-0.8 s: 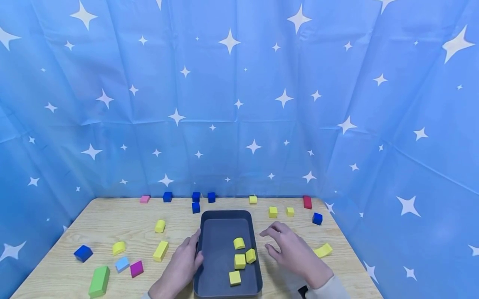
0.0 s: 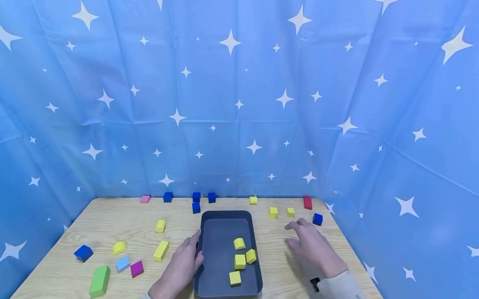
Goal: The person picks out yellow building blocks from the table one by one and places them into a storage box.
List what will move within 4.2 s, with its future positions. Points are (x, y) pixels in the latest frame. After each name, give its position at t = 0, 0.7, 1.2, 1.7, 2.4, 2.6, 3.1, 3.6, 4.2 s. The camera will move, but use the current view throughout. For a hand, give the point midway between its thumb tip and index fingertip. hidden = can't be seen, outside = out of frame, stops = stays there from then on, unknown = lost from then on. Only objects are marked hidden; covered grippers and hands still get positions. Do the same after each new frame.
long yellow arch block: (320, 253) (320, 253) (316, 250) (312, 247) (300, 246) (296, 244) (288, 236) (268, 230) (239, 245)
right hand: (291, 236) (307, 240) (312, 247) (311, 250) (300, 245) (296, 243) (286, 235) (268, 230) (240, 245)

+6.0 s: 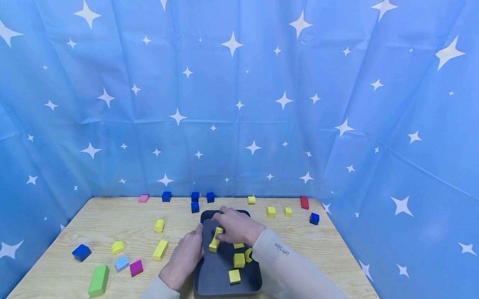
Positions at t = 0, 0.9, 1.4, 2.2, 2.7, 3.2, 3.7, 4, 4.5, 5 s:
yellow cylinder block: (251, 199) (251, 199) (251, 199) (249, 201) (252, 207) (253, 207) (253, 207) (254, 206) (257, 207) (255, 211)
right hand: (219, 230) (239, 206) (251, 203) (253, 203) (256, 208) (257, 208) (257, 207) (257, 207) (260, 208) (258, 212)

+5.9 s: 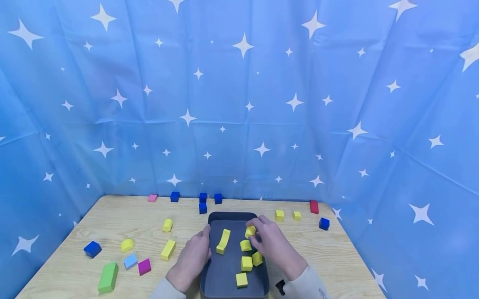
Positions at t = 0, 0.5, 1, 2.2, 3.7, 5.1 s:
yellow cylinder block: (251, 232) (239, 246) (235, 255) (213, 264) stops
right hand: (253, 235) (241, 250) (237, 260) (245, 249) (268, 229) (282, 213)

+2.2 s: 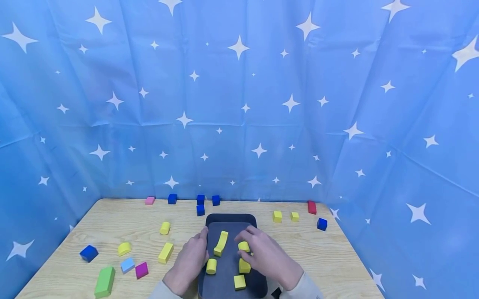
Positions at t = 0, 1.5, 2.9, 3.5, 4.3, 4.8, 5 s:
right hand: (242, 250) (266, 230) (279, 214) (278, 219) (279, 225) stops

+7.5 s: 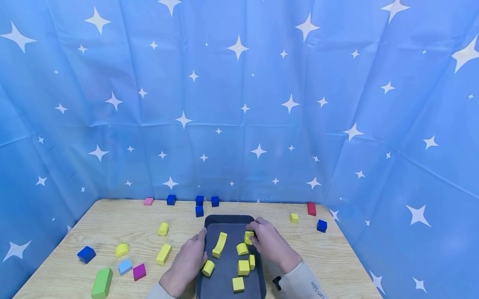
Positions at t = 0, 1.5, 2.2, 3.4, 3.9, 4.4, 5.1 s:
small yellow cube: (294, 218) (294, 218) hidden (292, 219) (287, 224) (284, 225) (277, 223)
right hand: (254, 235) (274, 223) (285, 220) (295, 220) (291, 225) (288, 226) (280, 224)

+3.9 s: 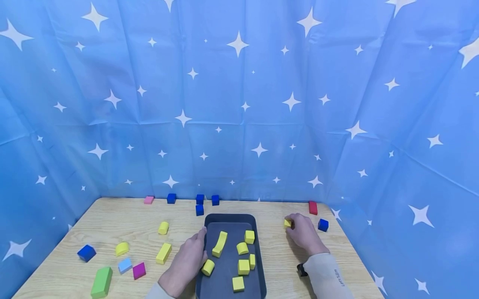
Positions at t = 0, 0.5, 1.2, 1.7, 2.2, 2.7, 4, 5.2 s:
small yellow cube: (287, 223) (285, 225) (278, 222) (264, 225) (249, 236) (238, 249) (223, 271) (223, 271)
right hand: (292, 224) (289, 226) (280, 223) (266, 227) (252, 238) (240, 254) (249, 243) (261, 243)

